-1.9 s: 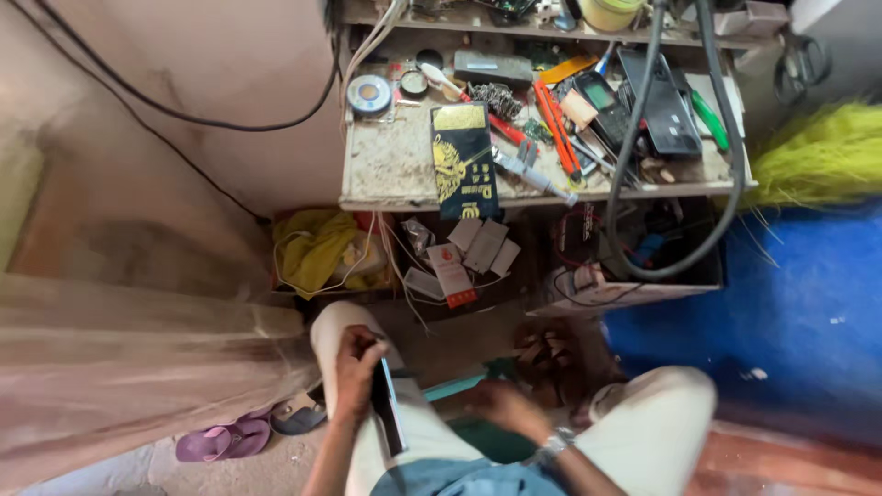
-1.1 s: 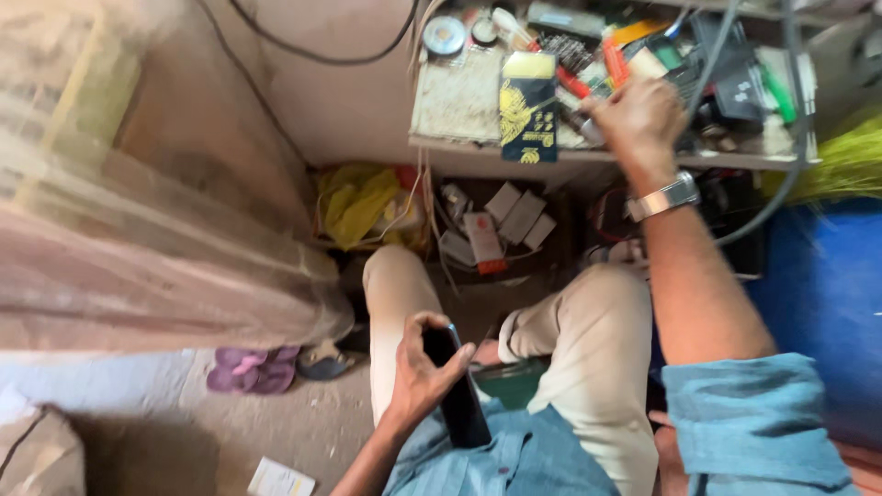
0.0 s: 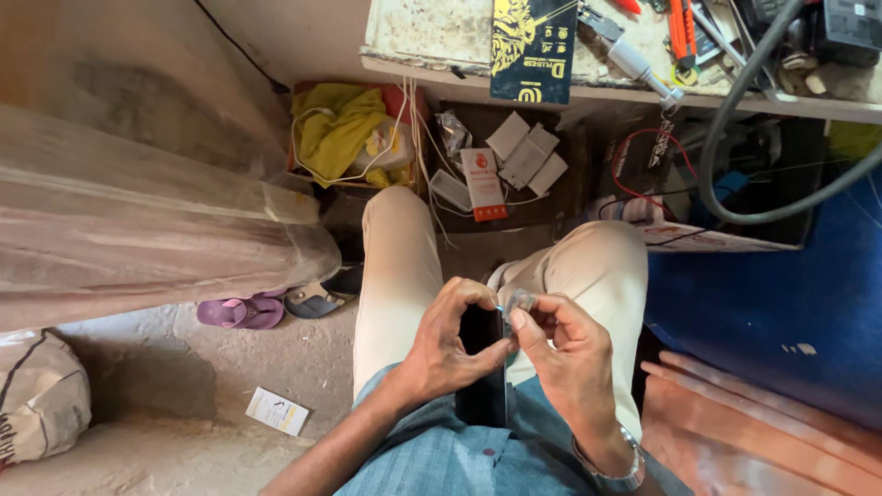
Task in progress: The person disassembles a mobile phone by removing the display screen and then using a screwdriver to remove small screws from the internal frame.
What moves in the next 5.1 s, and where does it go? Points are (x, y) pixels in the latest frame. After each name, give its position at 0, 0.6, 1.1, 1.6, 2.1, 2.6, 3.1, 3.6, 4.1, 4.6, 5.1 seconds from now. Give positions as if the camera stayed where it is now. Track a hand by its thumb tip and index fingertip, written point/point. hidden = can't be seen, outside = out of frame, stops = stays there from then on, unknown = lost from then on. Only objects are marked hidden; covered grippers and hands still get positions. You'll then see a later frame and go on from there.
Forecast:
double-edge razor blade: (515, 303) (509, 320) (506, 322) (506, 318) (504, 319) (503, 318) stops
left hand: (511, 341)/(488, 302) (508, 353)/(486, 313) (505, 354)/(485, 312) (502, 362)/(488, 313) (502, 370)/(491, 316) (501, 372)/(493, 314) (500, 374)/(496, 318) (498, 372)/(484, 306) (496, 373)/(484, 306) (496, 374)/(486, 311) (499, 372)/(493, 320)
right hand: (516, 318)/(514, 303) (514, 328)/(516, 331) (507, 329)/(514, 331) (509, 328)/(511, 329) (506, 327)/(503, 330) (506, 328)/(501, 328) stops

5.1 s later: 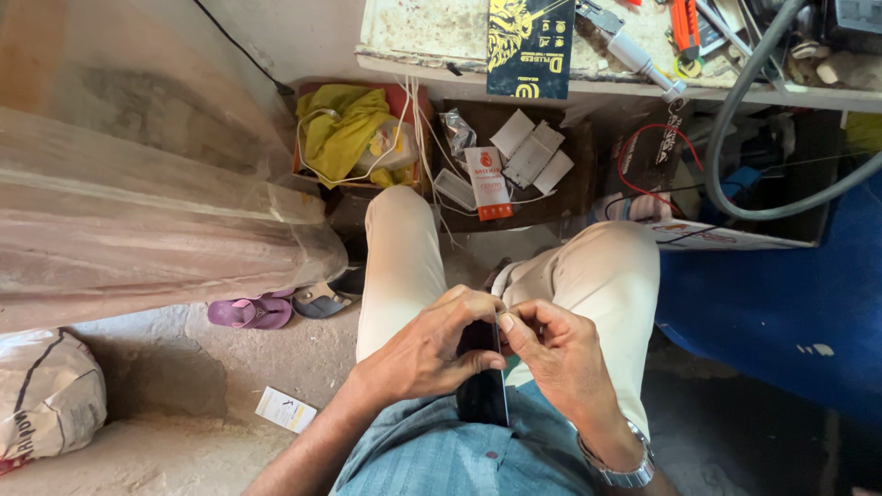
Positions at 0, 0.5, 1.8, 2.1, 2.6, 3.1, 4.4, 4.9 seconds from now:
left hand: (503, 368)/(497, 315) (505, 369)/(500, 301) (502, 370)/(493, 316) (502, 370)/(492, 312) (504, 371)/(493, 317) (503, 370)/(498, 314) (502, 335)/(503, 307) (492, 461)/(490, 456)
right hand: (507, 323)/(500, 324) (508, 323)/(497, 326) (503, 326)/(496, 328) (503, 326)/(496, 328) (504, 326)/(495, 328) (502, 327)/(496, 331) (516, 327)/(510, 326) (487, 458)/(486, 445)

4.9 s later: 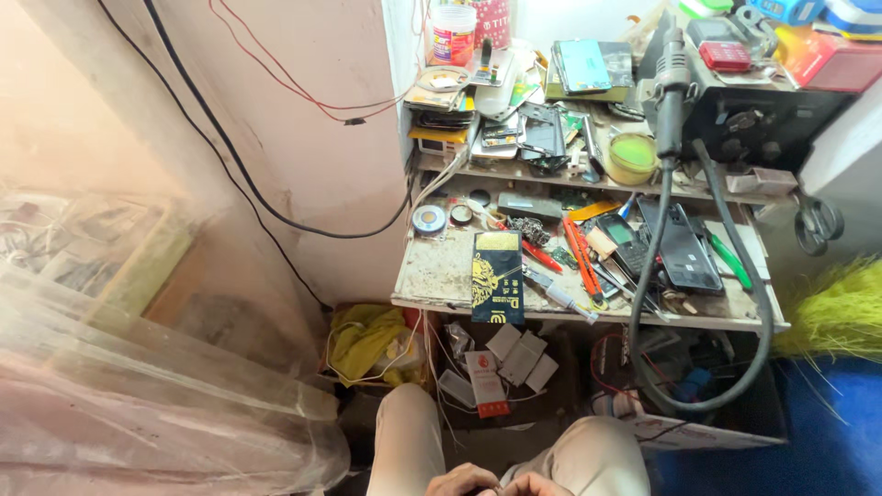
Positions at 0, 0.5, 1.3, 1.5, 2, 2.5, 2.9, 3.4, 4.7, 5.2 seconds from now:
double-edge razor blade: hidden (495, 334) (487, 334) (487, 336) (482, 335) (482, 329) (479, 326) (482, 340) (486, 332) (485, 330)
black and gold printed plastic card: (498, 278) (498, 278) (498, 278) (498, 278) (498, 278) (498, 278) (498, 278) (498, 278) (592, 95) (593, 297)
left hand: (493, 490)/(491, 485) (478, 326)/(490, 331) (470, 323)/(485, 333) (469, 325)/(483, 334) (462, 322)/(477, 334) (463, 325)/(478, 335) (463, 323)/(480, 334) (460, 327)/(479, 342) (466, 321)/(483, 332) (469, 322)/(484, 332)
right hand: (488, 487)/(487, 474) (557, 340)/(553, 327) (548, 344)/(543, 335) (533, 352)/(529, 341) (494, 383)/(491, 367) (488, 340)/(489, 334) (483, 337)/(488, 337) (565, 268)/(569, 258) (583, 202)/(603, 156) (538, 358)/(541, 346)

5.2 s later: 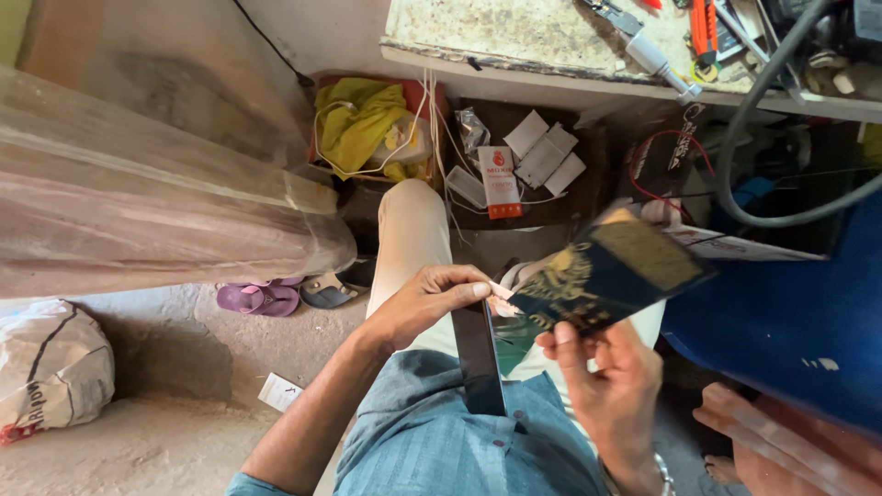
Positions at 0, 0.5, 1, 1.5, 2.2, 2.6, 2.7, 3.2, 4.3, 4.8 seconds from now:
black and gold printed plastic card: (609, 276) (534, 286) (556, 284) (571, 295) (563, 298) (565, 297) (566, 297) (557, 298) (542, 308) (546, 299)
right hand: (557, 329)/(561, 318) (513, 334)/(535, 337) (513, 330)/(530, 330) (504, 327)/(509, 346) (500, 323)/(502, 341) (501, 322)/(501, 335) (501, 322)/(501, 337) (496, 320)/(501, 317) (483, 317)/(491, 316) (488, 317)/(495, 317)

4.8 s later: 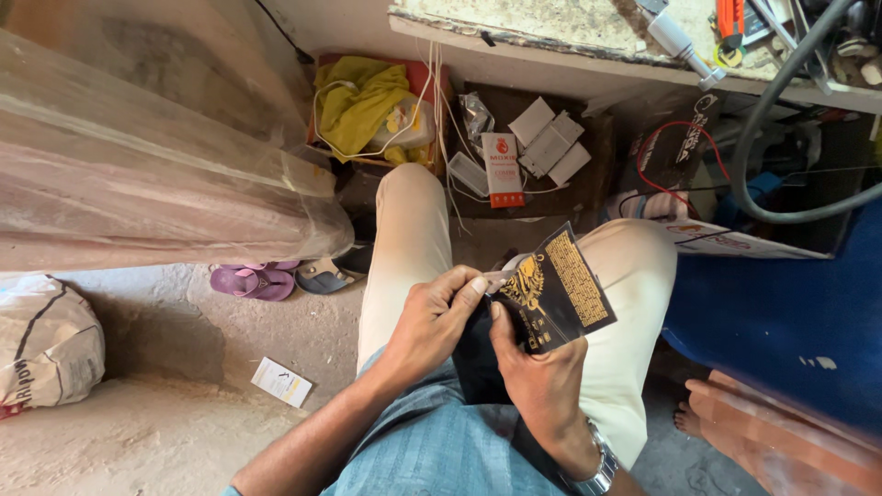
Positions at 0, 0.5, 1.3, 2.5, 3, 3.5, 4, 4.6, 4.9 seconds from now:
black and gold printed plastic card: (553, 292) (566, 274) (545, 288) (560, 283) (564, 271) (548, 288) (553, 335) (553, 377) (553, 377)
left hand: (483, 280)/(491, 286) (483, 279)/(483, 282) (489, 283)/(483, 287) (495, 292)/(490, 291) (495, 286)/(488, 289) (481, 281)/(474, 284) (478, 283)/(469, 283) (488, 284)/(480, 286) (479, 274)/(471, 275)
right hand: (493, 309)/(500, 309) (496, 309)/(503, 302) (497, 307)/(509, 297) (511, 324)/(513, 321) (509, 315)/(511, 302) (505, 325)/(506, 313) (512, 372)/(516, 371) (514, 410)/(524, 416) (519, 411)/(522, 416)

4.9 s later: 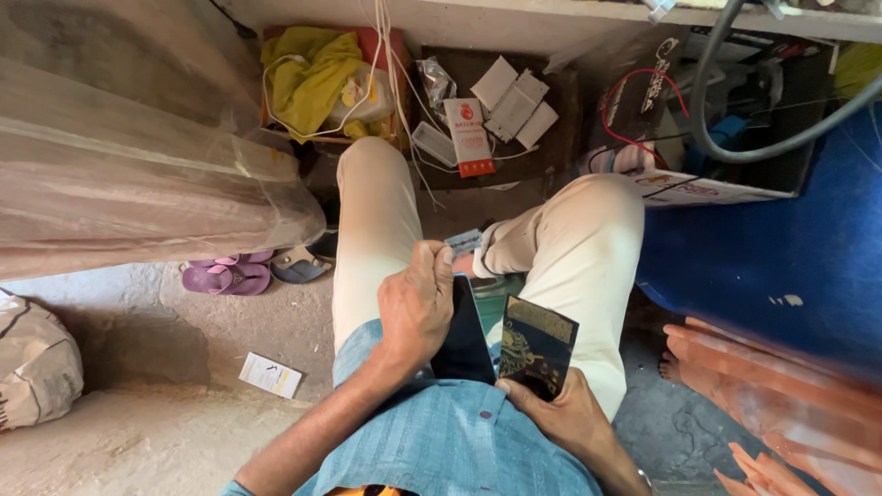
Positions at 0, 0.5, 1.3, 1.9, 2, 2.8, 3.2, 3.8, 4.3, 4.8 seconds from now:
black smartphone with blue edge: (463, 333) (471, 336) (477, 337) (480, 339) (479, 339) (481, 342) (477, 339) (490, 336) (498, 321) (482, 329)
double-edge razor blade: (464, 242) (481, 247) (491, 253) (501, 255) (501, 257) (504, 255) (493, 232) outside outside outside
black and gold printed plastic card: (536, 347) (536, 333) (543, 266) (583, 264) (585, 270) (568, 261) (585, 254) (608, 262) (600, 238) (579, 239)
left hand: (449, 252)/(443, 254) (465, 252)/(459, 256) (477, 258)/(470, 259) (481, 261)/(474, 260) (482, 261)/(475, 261) (487, 260)/(482, 258) (472, 234)/(468, 235) outside (531, 320)/(524, 236) (511, 322)/(494, 265)
right hand: (504, 385)/(509, 389) (502, 365)/(511, 383) (499, 295)/(497, 315) (505, 298)/(511, 308) (506, 302)/(512, 309) (505, 303)/(508, 301) (508, 306)/(510, 298) (530, 304)/(531, 293) (531, 283)/(531, 272) (519, 286)/(520, 301)

